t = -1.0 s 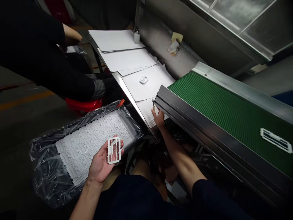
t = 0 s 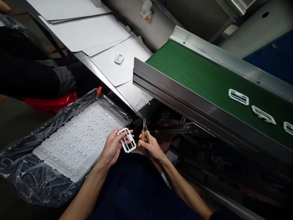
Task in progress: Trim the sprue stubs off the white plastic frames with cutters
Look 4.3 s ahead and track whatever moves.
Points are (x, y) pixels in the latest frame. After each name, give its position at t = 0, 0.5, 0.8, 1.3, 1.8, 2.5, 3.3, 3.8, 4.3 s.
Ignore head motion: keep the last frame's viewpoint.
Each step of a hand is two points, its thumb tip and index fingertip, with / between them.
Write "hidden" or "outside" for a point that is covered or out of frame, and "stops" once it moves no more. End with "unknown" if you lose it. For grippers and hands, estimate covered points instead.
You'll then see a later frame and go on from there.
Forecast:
cutters with tan handles: (145, 133) (150, 136) (152, 134) (150, 139) (149, 141) (149, 160) (151, 163) (156, 149) (150, 152)
white plastic frame: (127, 140) (131, 138) (134, 136) (134, 142) (137, 147) (131, 169) (134, 177) (132, 164) (128, 160)
left hand: (128, 132)/(127, 130) (132, 134)/(133, 129) (130, 134)/(136, 127) (132, 131)/(133, 131) (136, 135)/(134, 138) (134, 155)/(129, 162) (137, 160)/(133, 168) (135, 151)/(140, 149) (131, 142)/(143, 147)
right hand: (140, 141)/(140, 137) (140, 143)/(143, 138) (142, 143)/(144, 137) (143, 147)/(144, 142) (142, 151)/(143, 145) (162, 166)/(153, 153) (164, 165)/(162, 162) (154, 158)/(154, 151) (157, 160)/(152, 147)

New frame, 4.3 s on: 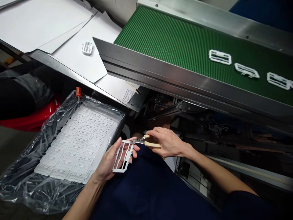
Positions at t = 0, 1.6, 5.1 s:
cutters with tan handles: (146, 141) (158, 127) (211, 66)
white plastic frame: (123, 156) (134, 144) (122, 127)
white plastic frame: (220, 57) (220, 57) (185, 76)
left hand: (122, 138)/(136, 139) (133, 130)/(145, 129) (126, 113)/(133, 115)
right hand: (153, 147)/(147, 136) (157, 130)/(159, 127) (193, 79)/(196, 73)

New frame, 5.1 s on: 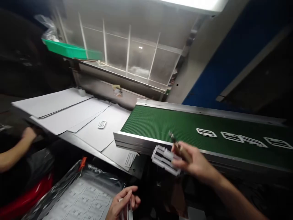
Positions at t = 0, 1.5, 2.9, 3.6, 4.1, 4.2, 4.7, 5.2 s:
cutters with tan handles: (179, 149) (152, 197) (158, 210) (158, 205) (160, 209) (160, 210) outside outside
white plastic frame: (126, 211) outside outside outside outside outside outside outside
white plastic frame: (166, 160) outside outside outside outside outside outside outside
left hand: (131, 190)/(136, 190) (122, 216)/(121, 214) (128, 219)/outside (121, 218)/(124, 218) outside outside outside outside
right hand: (173, 158)/(173, 152) outside/(147, 209) outside/(150, 218) outside/(151, 211) outside/(153, 213) outside/(153, 215) outside outside

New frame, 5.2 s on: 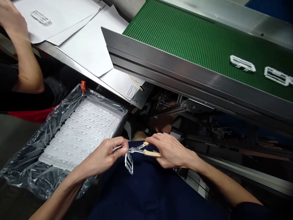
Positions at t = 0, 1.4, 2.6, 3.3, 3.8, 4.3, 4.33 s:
cutters with tan handles: (144, 150) (140, 138) (150, 141) (154, 136) (150, 135) (152, 132) (154, 132)
white plastic frame: (117, 149) (116, 153) (126, 156) (127, 156) (128, 144) (127, 140) (126, 140)
white plastic frame: (129, 163) (129, 158) (130, 153) (132, 154) (132, 139) (135, 134) (137, 133)
left hand: (129, 147)/(127, 154) (132, 141)/(133, 141) (130, 130)/(141, 143) (133, 130)/(143, 144) (129, 119)/(138, 126) (125, 116)/(138, 122) (124, 116)/(138, 122)
right hand: (158, 155)/(147, 145) (131, 154)/(135, 146) (159, 144)/(154, 136) (162, 141)/(159, 139) (143, 143)/(144, 140) (141, 143)/(145, 137) (143, 141)/(146, 136)

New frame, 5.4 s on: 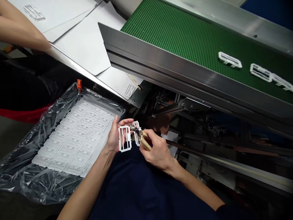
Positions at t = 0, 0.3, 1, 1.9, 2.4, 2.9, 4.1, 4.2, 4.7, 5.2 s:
cutters with tan handles: (142, 137) (137, 138) (133, 133) (242, 61) (250, 35) (174, 131) (158, 120) (157, 120) (153, 121) (146, 136)
white plastic frame: (125, 139) (129, 142) (131, 150) hidden hidden hidden (129, 126) (128, 127) (129, 127) (126, 142)
white plastic frame: (137, 133) (130, 141) (132, 149) hidden hidden hidden (130, 125) (130, 126) (130, 126) (127, 141)
white plastic frame: (230, 60) (230, 60) (230, 60) (230, 60) (241, 44) (160, 133) (146, 138) (146, 138) (144, 140) (141, 157)
left hand: (120, 116)/(133, 120) (126, 121)/(135, 126) (131, 127)/(138, 131) unknown
right hand: (143, 145)/(140, 137) (136, 145)/(134, 139) (136, 140)/(134, 135) (233, 76)/(232, 71) (237, 57)/(248, 43) (180, 139)/(171, 125) (151, 131)/(153, 126) (150, 131)/(152, 125) (147, 132)/(148, 126) (140, 150)/(141, 142)

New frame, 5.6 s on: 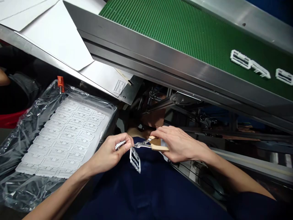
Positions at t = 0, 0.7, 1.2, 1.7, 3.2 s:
cutters with tan handles: (150, 144) (153, 148) (161, 130) (155, 128) (157, 124)
white plastic frame: (120, 145) (128, 145) (130, 149) (123, 146) (121, 141)
white plastic frame: (121, 145) (129, 145) (131, 149) (125, 145) (122, 139)
white plastic frame: (135, 159) (140, 162) (140, 156) (132, 138) (141, 133)
left hand: (133, 142)/(131, 149) (139, 145)/(138, 151) (143, 155)/(144, 144) (126, 124)/(136, 123) (121, 117)/(130, 123)
right hand: (164, 148)/(153, 138) (170, 149)/(164, 145) (170, 136)/(168, 137) (149, 136)/(151, 133) (147, 136)/(150, 129)

